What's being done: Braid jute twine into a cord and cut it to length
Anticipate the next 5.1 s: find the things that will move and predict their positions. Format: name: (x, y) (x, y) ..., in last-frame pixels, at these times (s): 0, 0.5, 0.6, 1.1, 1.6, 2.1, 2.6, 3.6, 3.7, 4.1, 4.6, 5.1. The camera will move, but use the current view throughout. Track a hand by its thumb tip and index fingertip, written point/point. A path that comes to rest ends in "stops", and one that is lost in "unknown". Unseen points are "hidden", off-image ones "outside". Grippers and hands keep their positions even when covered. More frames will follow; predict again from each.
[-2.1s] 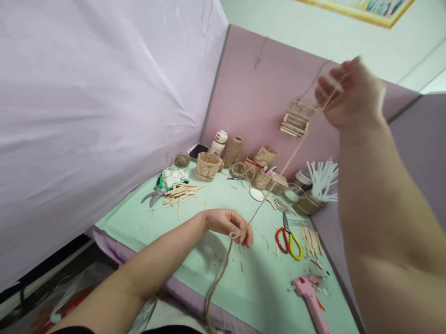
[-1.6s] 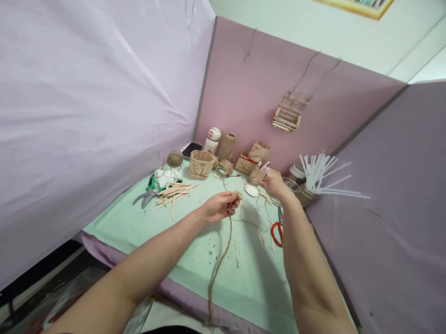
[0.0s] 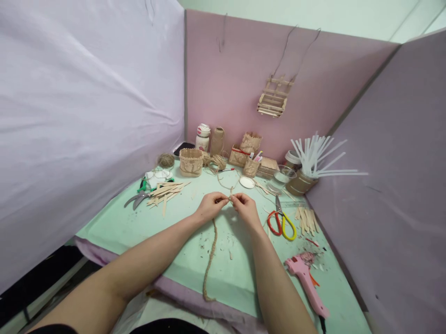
braided jute twine cord: (215, 238) (218, 235) (217, 234) (218, 238) (216, 235) (216, 235) (213, 236) (214, 235) (215, 233) stops
left hand: (229, 200)/(230, 202) (228, 199)/(230, 199) (228, 199)/(231, 198) (233, 208)/(235, 208) (227, 199)/(228, 199) stops

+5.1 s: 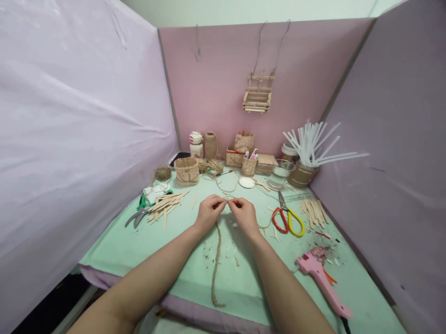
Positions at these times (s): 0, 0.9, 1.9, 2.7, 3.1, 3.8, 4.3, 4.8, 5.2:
left hand: (227, 202)/(228, 204) (226, 201)/(226, 201) (228, 205)/(231, 209) (226, 200)/(228, 203) (229, 204)/(232, 206) (233, 211)/(236, 214) (224, 199)/(227, 200) (225, 202)/(228, 204) (227, 204)/(231, 204)
right hand: (230, 201)/(228, 203) (226, 201)/(227, 203) (237, 194)/(238, 200) (233, 196)/(234, 201) (233, 195)/(230, 201) (235, 197)/(236, 204) (235, 198)/(234, 199) (229, 202)/(226, 202) (230, 200)/(230, 201)

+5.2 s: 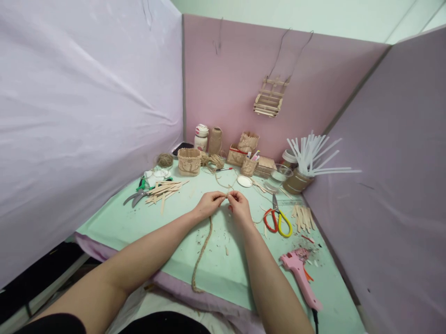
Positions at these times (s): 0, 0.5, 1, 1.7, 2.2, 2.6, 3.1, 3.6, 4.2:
left hand: (225, 197)/(228, 199) (225, 198)/(229, 199) (224, 196)/(224, 198) (225, 197)/(226, 198) (224, 194)/(223, 195) (224, 196)/(225, 197) (223, 195)/(223, 197) (225, 194)/(224, 195) (231, 206)/(228, 211)

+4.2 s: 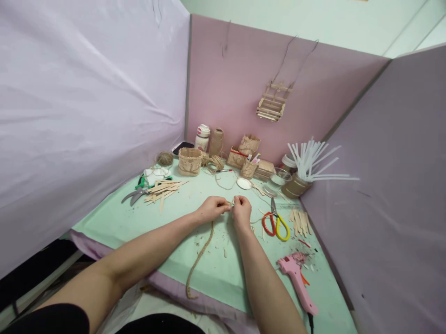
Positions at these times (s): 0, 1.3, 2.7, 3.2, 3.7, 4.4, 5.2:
left hand: (231, 207)/(228, 212) (229, 203)/(230, 207) (225, 197)/(226, 200) (225, 199)/(227, 203) (226, 202)/(226, 207) (226, 198)/(225, 199) (226, 198)/(226, 198)
right hand: (236, 195)/(235, 199) (234, 192)/(232, 197) (228, 198)/(224, 197) (228, 196)/(228, 197) (229, 196)/(230, 198) stops

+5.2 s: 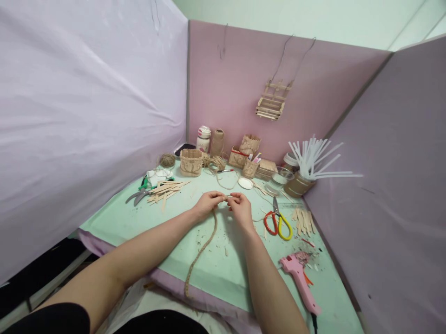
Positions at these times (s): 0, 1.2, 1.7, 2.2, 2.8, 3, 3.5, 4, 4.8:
braided jute twine cord: (213, 234) (200, 235) (208, 232) (206, 236) (208, 236) (212, 235) (212, 234) (210, 235) (213, 236)
left hand: (226, 197)/(226, 198) (220, 197)/(217, 198) (225, 197)/(225, 198) (229, 204)/(225, 207) (228, 202)/(229, 203) (227, 198)/(230, 197) (226, 196)/(227, 198) (228, 200)/(229, 200) (231, 204)/(231, 206)
right hand: (228, 197)/(231, 195) (223, 200)/(219, 199) (227, 196)/(227, 198) (231, 196)/(231, 199) (236, 191)/(236, 194) (236, 190)/(236, 193) (232, 192)/(232, 196) (230, 192)/(227, 197) (236, 192)/(234, 198)

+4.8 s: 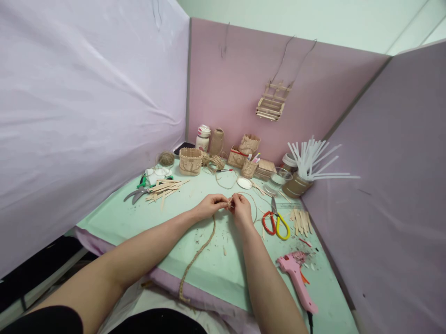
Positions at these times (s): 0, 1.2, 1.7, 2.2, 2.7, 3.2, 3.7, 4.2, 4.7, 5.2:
left hand: (230, 204)/(230, 206) (225, 198)/(226, 199) (224, 198)/(227, 200) (222, 197)/(223, 197) (223, 197)/(223, 198) (223, 197)/(223, 198) (226, 198)/(225, 199) (225, 196)/(224, 195) stops
right hand: (235, 191)/(233, 198) (227, 196)/(227, 196) stops

